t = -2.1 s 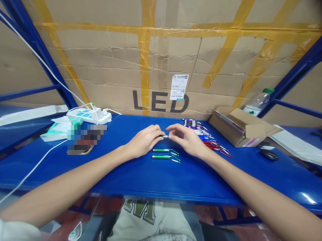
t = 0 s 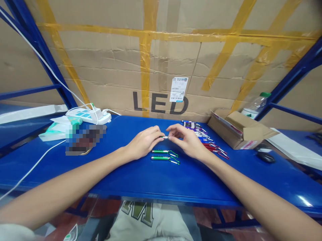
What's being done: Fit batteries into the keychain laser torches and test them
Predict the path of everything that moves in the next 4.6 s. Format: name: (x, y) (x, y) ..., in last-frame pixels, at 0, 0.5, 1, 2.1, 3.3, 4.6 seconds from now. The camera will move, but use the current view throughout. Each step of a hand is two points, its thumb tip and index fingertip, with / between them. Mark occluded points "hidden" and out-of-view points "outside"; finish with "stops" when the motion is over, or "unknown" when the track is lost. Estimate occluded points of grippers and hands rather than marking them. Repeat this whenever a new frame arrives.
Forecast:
right hand: (169, 137)/(167, 132) (170, 138)/(166, 131) (168, 140)/(169, 131) (171, 136)/(167, 129) (175, 135)/(173, 133) (167, 134)/(167, 134)

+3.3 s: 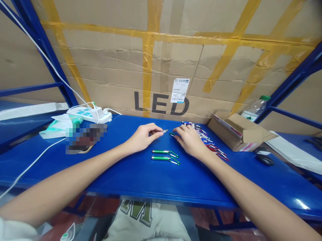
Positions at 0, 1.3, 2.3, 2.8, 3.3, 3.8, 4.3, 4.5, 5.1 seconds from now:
green keychain laser torch: (162, 132) (162, 136) (162, 134) (162, 133) (160, 138) (163, 145) (162, 147) (161, 147) (160, 144)
green keychain laser torch: (160, 159) (160, 159) (160, 159) (160, 159) (160, 159) (160, 159) (160, 159) (160, 159) (163, 149)
green carabiner clip: (173, 135) (168, 133) (168, 130) (168, 130) (171, 137) (173, 145) (174, 148) (172, 150) (172, 146)
left hand: (163, 133)/(165, 133) (164, 138)/(165, 136) (164, 135)/(165, 135) (163, 133)/(164, 134) (162, 139)/(163, 138) (161, 145)/(161, 144) (164, 153)/(164, 143) (162, 165)/(166, 147) (162, 150)/(161, 144)
right hand: (175, 135)/(173, 133) (167, 135)/(167, 134) (170, 134)/(169, 130) (170, 134)/(170, 131) (172, 134)/(170, 137) (176, 144)/(178, 147) (174, 147)/(178, 149) (171, 150)/(175, 148) (170, 152)/(173, 147)

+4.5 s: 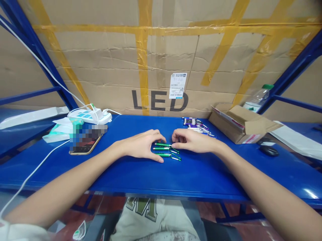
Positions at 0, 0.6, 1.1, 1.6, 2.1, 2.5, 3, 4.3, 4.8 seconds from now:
green keychain laser torch: (161, 149) (160, 143) stops
green keychain laser torch: (163, 155) (164, 146) (161, 145) (164, 145) (169, 129) (173, 128) (170, 131) (168, 137) (169, 137)
green carabiner clip: (173, 147) (173, 143) (171, 140) (172, 140) (173, 139) (173, 139) (173, 139) hidden hidden
left hand: (164, 162)/(167, 143) (163, 147)/(161, 141) (160, 148)/(158, 138) (163, 144)/(159, 139) (145, 108)/(156, 117) (137, 105)/(155, 111) (140, 106)/(157, 113) stops
right hand: (172, 146)/(176, 144) (171, 148)/(174, 144) (169, 145)/(167, 141) (165, 146)/(165, 147) (171, 130)/(167, 132) (170, 130)/(170, 133) (169, 133)/(167, 137) (166, 141)/(162, 142) (166, 139)/(162, 141)

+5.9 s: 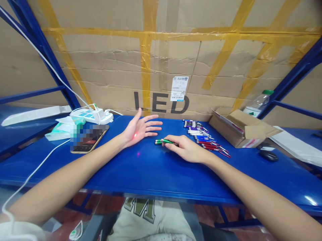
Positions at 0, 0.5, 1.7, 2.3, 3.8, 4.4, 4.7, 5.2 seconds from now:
green keychain laser torch: (159, 144) (159, 144) (159, 144) (159, 144) (167, 138) (167, 139) (166, 141) (167, 137)
green keychain laser torch: (168, 141) (168, 140) (166, 152) (165, 156) stops
right hand: (165, 143)/(162, 147) (165, 142)/(162, 145) (164, 155)/(164, 153) (166, 144)/(161, 143) (168, 139)/(168, 138) stops

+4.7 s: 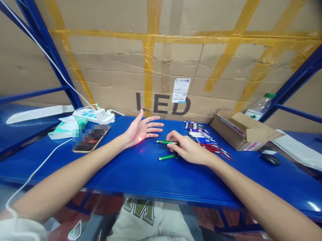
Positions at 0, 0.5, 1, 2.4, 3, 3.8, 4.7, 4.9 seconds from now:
green keychain laser torch: (161, 141) (161, 141) (161, 141) (161, 141) (161, 141) (161, 141) (168, 145) (169, 145)
green keychain laser torch: (168, 143) (169, 138) (169, 139) (170, 139) (170, 138) (165, 154) (168, 153) (168, 153)
right hand: (169, 143)/(169, 143) (169, 141)/(170, 141) (170, 141)/(170, 140) (169, 140)/(171, 140) (170, 140)/(170, 139) (164, 155)/(166, 153) (169, 144)/(166, 145) (169, 144)/(170, 145)

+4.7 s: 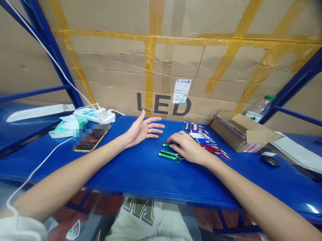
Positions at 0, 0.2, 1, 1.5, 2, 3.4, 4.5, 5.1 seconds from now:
green keychain laser torch: (168, 145) (169, 145) (171, 136) (171, 137) (171, 137) (171, 138) (170, 140) (170, 143)
right hand: (169, 145)/(166, 145) (170, 145)/(170, 146) (171, 138)/(167, 139) (170, 140)/(165, 141) (170, 140)/(165, 140) (170, 141)/(167, 143) (169, 142)/(166, 144) (169, 145)/(166, 142)

